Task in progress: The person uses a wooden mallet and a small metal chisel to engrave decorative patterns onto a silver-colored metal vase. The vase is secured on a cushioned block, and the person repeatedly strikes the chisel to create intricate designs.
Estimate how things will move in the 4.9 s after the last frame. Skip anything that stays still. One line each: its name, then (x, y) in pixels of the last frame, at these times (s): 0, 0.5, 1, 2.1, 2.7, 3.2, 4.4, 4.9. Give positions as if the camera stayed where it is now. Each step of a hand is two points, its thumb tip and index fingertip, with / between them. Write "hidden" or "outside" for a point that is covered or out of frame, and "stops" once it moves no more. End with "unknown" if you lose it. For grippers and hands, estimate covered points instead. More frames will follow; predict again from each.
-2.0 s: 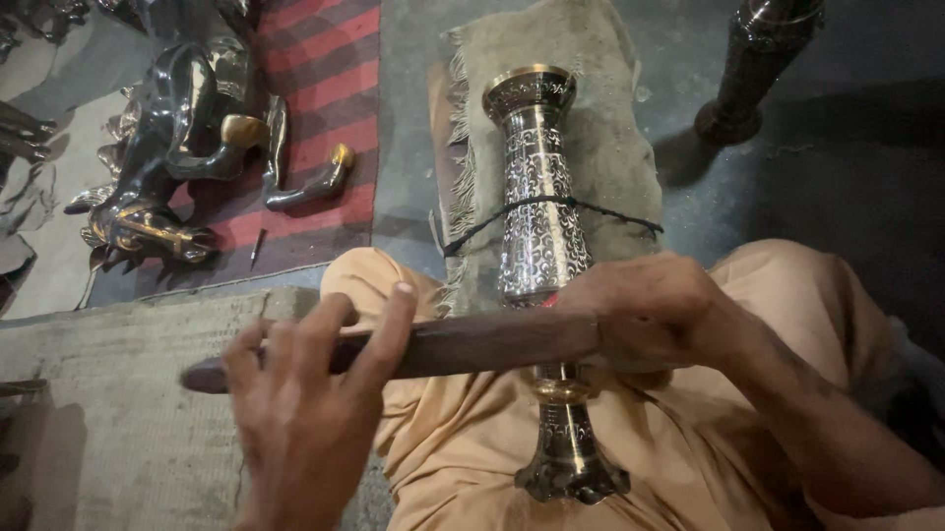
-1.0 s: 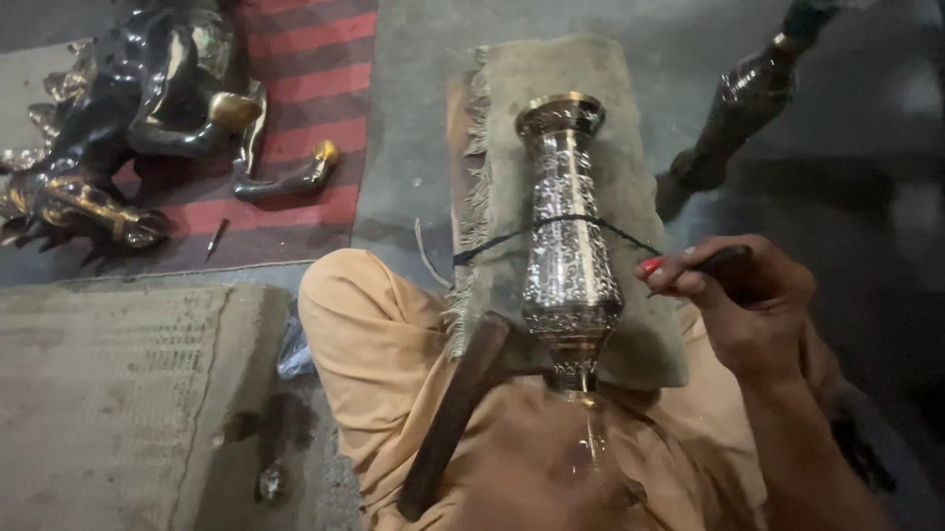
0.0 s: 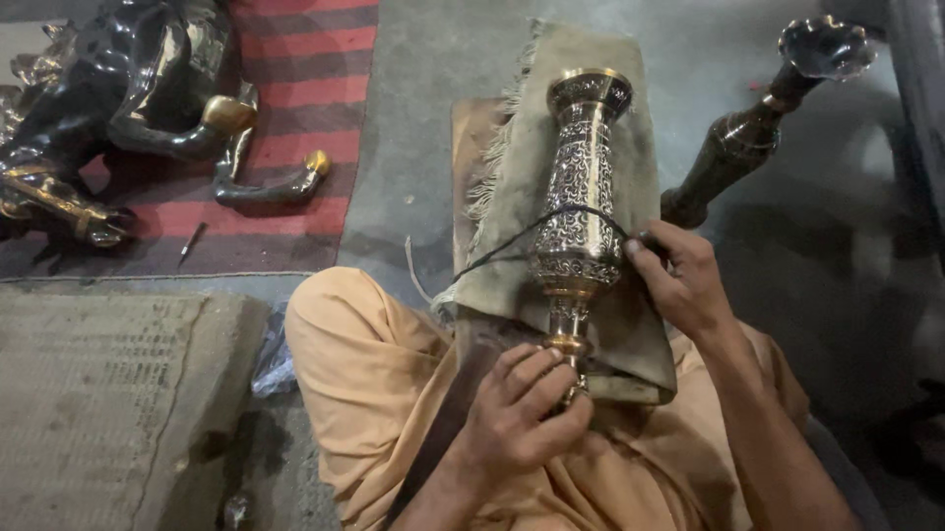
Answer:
dark wooden mallet stick: (447, 428) (448, 430) (425, 405) (427, 336) (412, 325) (412, 310) (408, 299) (423, 314)
small metal chisel with red band: (651, 246) (690, 246) (554, 244) (537, 252) (541, 250) (543, 248) (552, 249) (558, 251)
left hand: (610, 434)/(585, 401) (476, 445)/(441, 397) (453, 435)/(423, 385) (452, 374)/(409, 298) (433, 348)/(402, 277) (434, 347)/(395, 267) (423, 340)/(399, 262) (431, 334)/(407, 259)
right hand: (633, 242)/(639, 247) (686, 248)/(680, 234) (559, 274)/(551, 248) (549, 275)/(534, 245) (557, 272)/(538, 242) (552, 273)/(539, 243) (568, 269)/(548, 241) (567, 274)/(550, 248)

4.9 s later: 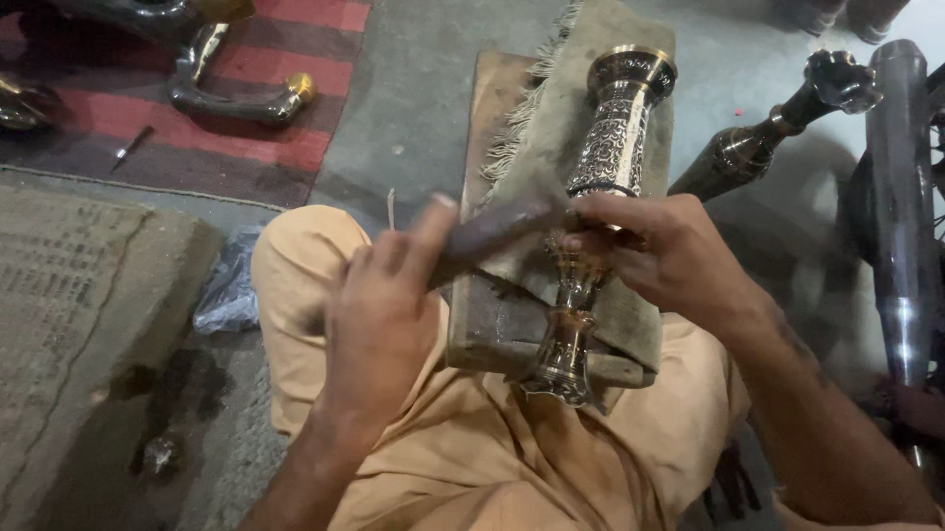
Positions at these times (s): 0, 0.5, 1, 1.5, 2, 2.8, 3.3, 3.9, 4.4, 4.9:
dark wooden mallet stick: (440, 258) (434, 256) (448, 247) (440, 235) (450, 251) (474, 236) (468, 226) (453, 239) (464, 231) (491, 227)
small metal chisel with red band: (571, 223) (575, 225) (579, 228) (582, 230) hidden hidden (588, 241) hidden hidden hidden
left hand: (429, 285)/(428, 196) (422, 279)/(447, 198) (422, 274)/(443, 192) (434, 276)/(449, 189) (434, 275)/(455, 185) (424, 251)/(476, 182) (443, 256)/(480, 180) (432, 260)/(481, 181) (420, 241)/(492, 175) (435, 232)/(508, 174)
right hand: (576, 247)/(564, 218) (582, 247)/(565, 217) (581, 251)/(570, 219) (583, 250)/(573, 219) (585, 251)/(580, 221) (590, 255)/(584, 231) (591, 260)/(585, 236) (586, 260)/(583, 241) (593, 257)/(592, 243) (589, 265)/(583, 244)

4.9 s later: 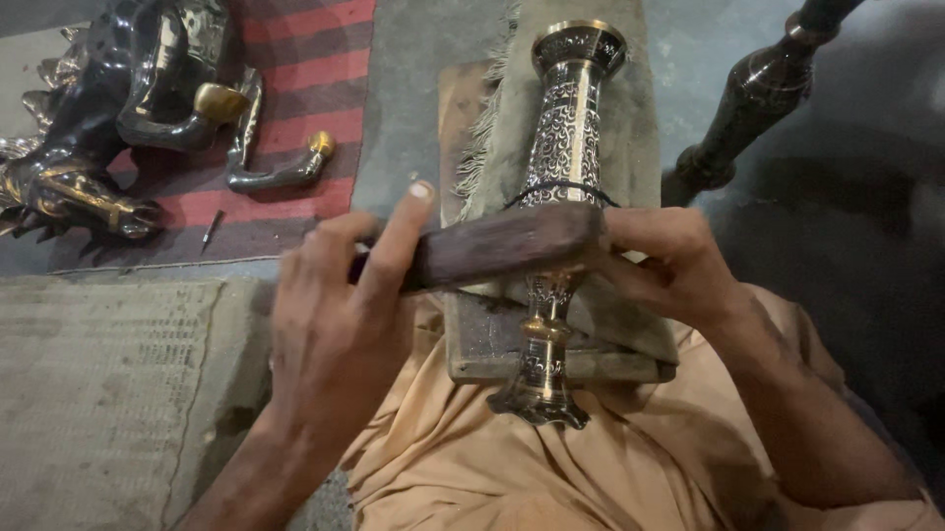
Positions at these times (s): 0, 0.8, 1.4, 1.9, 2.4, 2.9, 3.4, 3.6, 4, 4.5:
dark wooden mallet stick: (428, 260) (403, 265) (436, 261) (408, 258) (397, 247) (399, 325) (432, 378) (398, 384) (412, 381) (412, 381)
small metal chisel with red band: hidden hidden hidden hidden hidden (693, 199) (652, 206) (658, 208) (642, 204) (573, 204)
left hand: (397, 269)/(428, 207) (403, 263)/(454, 208) (421, 253)/(464, 202) (424, 250)/(477, 201) (430, 245)/(496, 203) (422, 354)/(404, 283) (457, 378)/(427, 318) (457, 375)/(445, 308) (622, 442)/(620, 406) (582, 420)/(559, 398)
right hand: (581, 260)/(567, 241) (590, 266)/(579, 245) (615, 270)/(588, 248) (602, 269)/(595, 252) (601, 272)/(598, 256) (672, 205)/(676, 202) (654, 217)/(648, 192) (660, 218)/(652, 191) (641, 225)/(635, 187) (584, 236)/(571, 206)

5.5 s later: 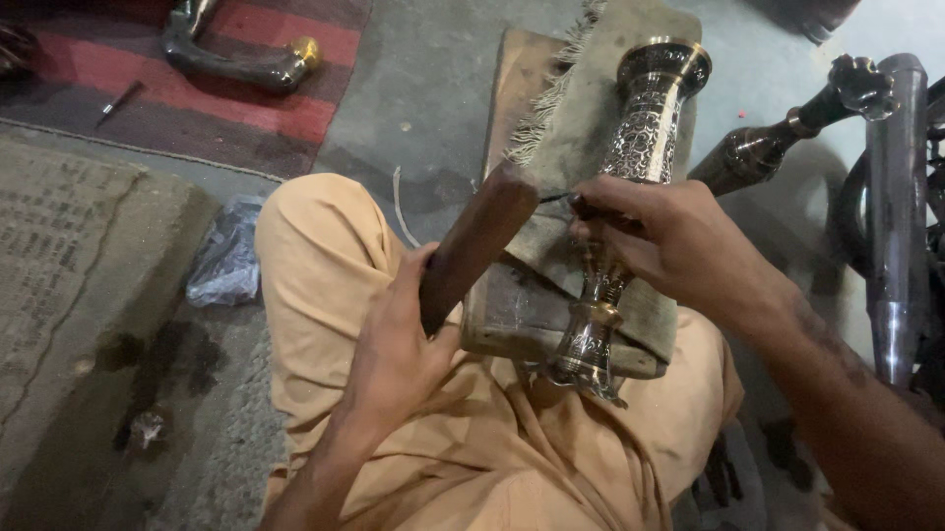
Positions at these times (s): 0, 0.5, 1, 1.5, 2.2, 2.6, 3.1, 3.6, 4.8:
dark wooden mallet stick: (447, 277) (454, 258) (453, 245) (463, 255) (455, 253) (470, 238) (464, 252) (469, 242) (477, 233)
small metal chisel with red band: (579, 208) (583, 208) (581, 206) (587, 205) (590, 212) (592, 215) hidden hidden (602, 235)
left hand: (450, 323)/(433, 244) (443, 297)/(451, 208) (444, 292)/(445, 198) (452, 290)/(450, 198) (437, 290)/(457, 202) (447, 278)/(448, 188) (435, 278)/(463, 197) (438, 271)/(466, 191) (456, 269)/(475, 180)
right hand: (593, 230)/(573, 199) (594, 233)/(571, 211) (593, 234)/(577, 202) (599, 235)/(579, 201) (595, 239)/(583, 210) (599, 240)/(585, 212) (600, 244)/(586, 211) (606, 246)/(591, 214) (611, 251)/(604, 223)

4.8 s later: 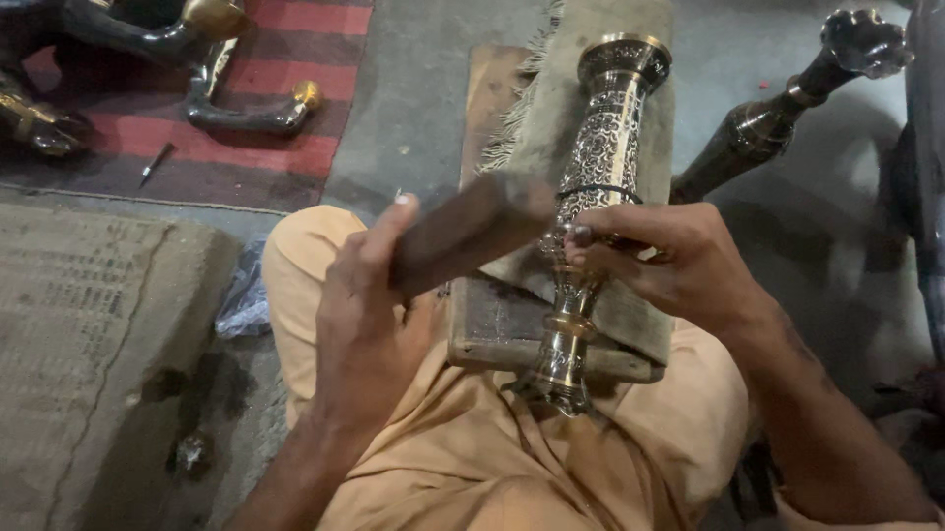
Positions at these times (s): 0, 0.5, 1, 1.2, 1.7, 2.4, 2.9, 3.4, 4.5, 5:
dark wooden mallet stick: (424, 255) (429, 271) (436, 263) (441, 267) (454, 265) (436, 250) (453, 240) (476, 241) (512, 244) (494, 244)
left hand: (431, 286)/(419, 205) (426, 285)/(430, 209) (419, 278)/(439, 211) (420, 278)/(438, 210) (421, 279)/(448, 212) (396, 256)/(448, 196) (399, 248)/(461, 186) (414, 243)/(479, 183) (436, 246)/(486, 183) (431, 236)/(498, 187)
right hand: (589, 253)/(577, 225) (585, 255)/(576, 225) (590, 254)/(579, 229) (591, 256)/(577, 230) (592, 257)/(578, 236) (590, 266)/(582, 243) (591, 264)/(586, 246) (597, 265)/(591, 240) (604, 278)/(589, 253) (605, 271)/(587, 251)

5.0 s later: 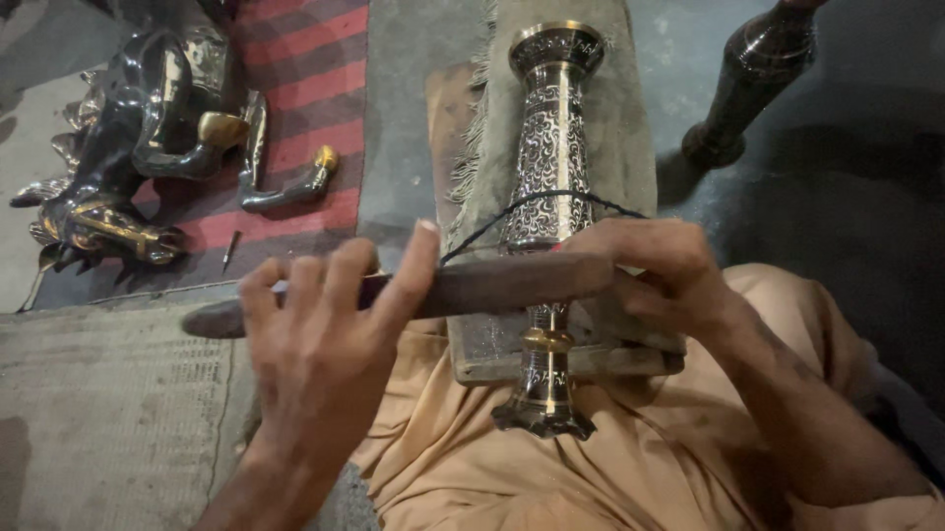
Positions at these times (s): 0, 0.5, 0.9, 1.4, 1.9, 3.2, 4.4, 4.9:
dark wooden mallet stick: (402, 295) (396, 290) (404, 288) (403, 274) (396, 302) (406, 368) (412, 315) (401, 317)
small metal chisel with red band: (561, 252) hidden hidden hidden (681, 203) (549, 220) (528, 239) (533, 242)
left hand: (389, 284)/(420, 231) (389, 273)/(424, 226) (402, 279)/(434, 223) (408, 274)/(450, 222) (388, 346)/(383, 273) (590, 432)/(580, 416) (437, 352)/(382, 282) (422, 342)/(373, 280)
right hand: (597, 265)/(569, 250) (601, 283)/(583, 256) (600, 283)/(583, 254) (602, 281)/(583, 260) (663, 208)/(669, 204) (561, 249)/(543, 219) (543, 267)/(520, 230) (550, 266)/(525, 231)

